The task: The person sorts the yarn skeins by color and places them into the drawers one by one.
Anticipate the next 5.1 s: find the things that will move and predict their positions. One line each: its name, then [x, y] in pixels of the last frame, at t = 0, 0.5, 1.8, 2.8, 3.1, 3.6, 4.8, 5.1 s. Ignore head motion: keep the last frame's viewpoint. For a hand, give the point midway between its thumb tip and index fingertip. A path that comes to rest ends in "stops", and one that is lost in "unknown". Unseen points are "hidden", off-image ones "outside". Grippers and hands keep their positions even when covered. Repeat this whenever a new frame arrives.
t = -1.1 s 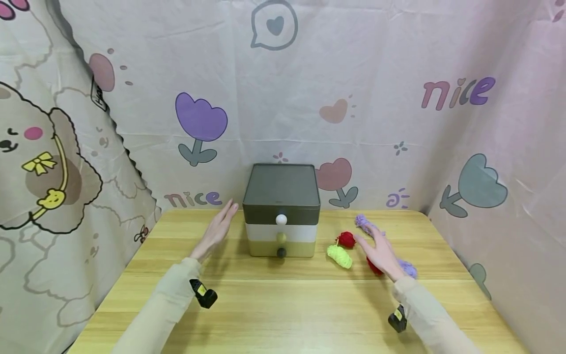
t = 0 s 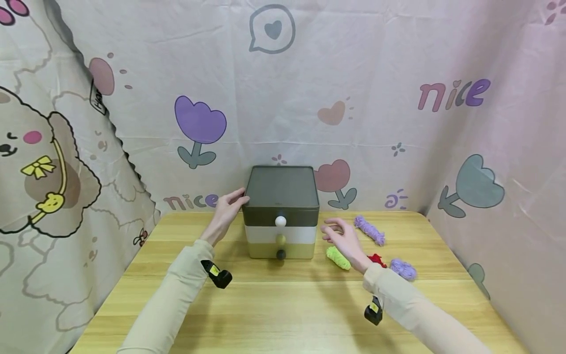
dark gray drawer with white knob: [280, 217] [280, 217] [280, 218] [281, 218] [281, 219] [281, 222] [280, 232] [279, 233]
right hand: [319, 226] [302, 227] [278, 225] [274, 224] [274, 225] [275, 231] [273, 253] [273, 255]

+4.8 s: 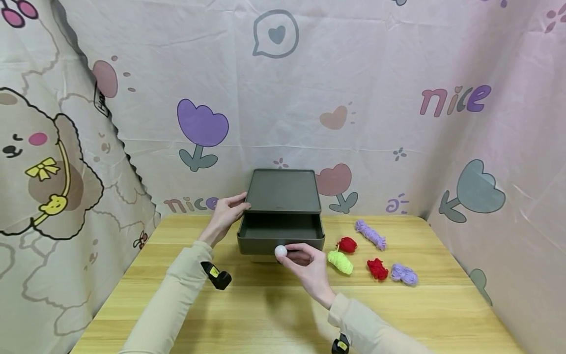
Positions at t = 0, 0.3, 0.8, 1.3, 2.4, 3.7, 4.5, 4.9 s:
right hand: [275, 257] [275, 259] [276, 260] [294, 258] [348, 254] [339, 266] stops

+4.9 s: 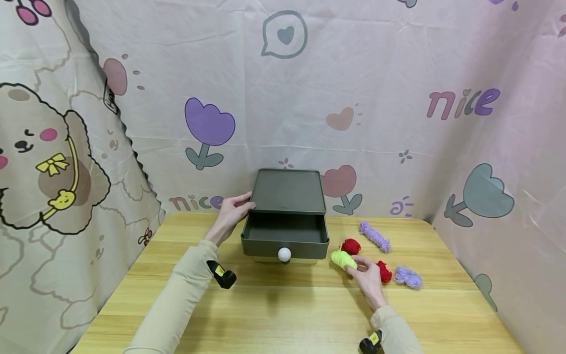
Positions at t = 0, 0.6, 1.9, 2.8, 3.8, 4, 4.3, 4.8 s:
yellow-green yarn skein: [344, 261] [345, 253] [348, 222] [322, 212] [298, 225] [287, 231] stops
right hand: [344, 266] [347, 258] [350, 225] [324, 215] [308, 214] [309, 214] [311, 215] [318, 220]

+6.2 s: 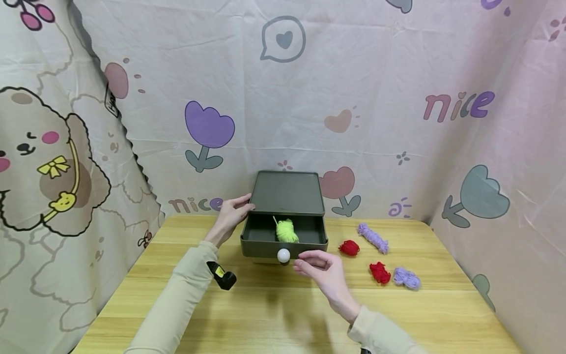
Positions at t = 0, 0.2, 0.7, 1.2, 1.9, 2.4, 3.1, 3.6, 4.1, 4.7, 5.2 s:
dark gray drawer with white knob: [284, 238] [284, 238] [284, 238] [284, 238] [284, 238] [284, 237] [284, 234] [285, 231] [285, 228] [286, 226] [286, 223]
right hand: [292, 264] [287, 265] [282, 264] [280, 263] [279, 263] [279, 260] [280, 254] [281, 247] [281, 241] [281, 235] [281, 231]

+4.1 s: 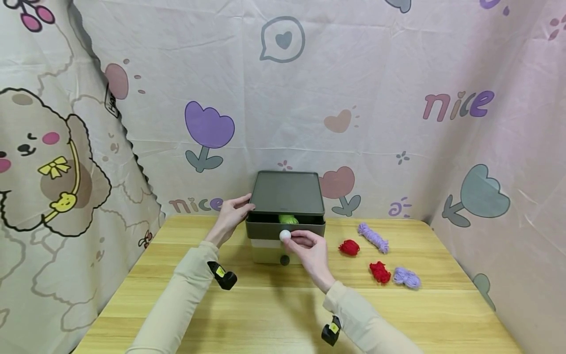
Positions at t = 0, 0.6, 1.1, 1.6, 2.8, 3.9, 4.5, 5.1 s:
right hand: [281, 240] [281, 235] [281, 231] [281, 230] [282, 250] [280, 250] [280, 252] [280, 260]

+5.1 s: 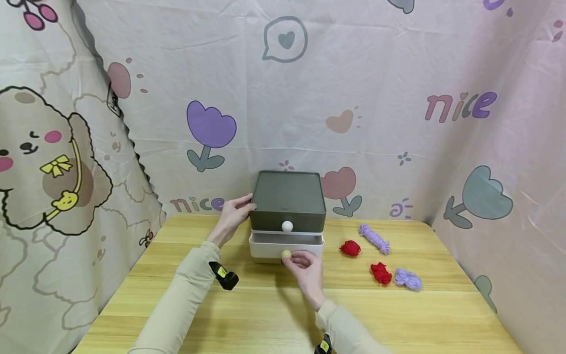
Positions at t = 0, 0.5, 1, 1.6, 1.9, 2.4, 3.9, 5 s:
right hand: [281, 260] [279, 269] [280, 277] [280, 283] [280, 283] [281, 284] [381, 276] [378, 275]

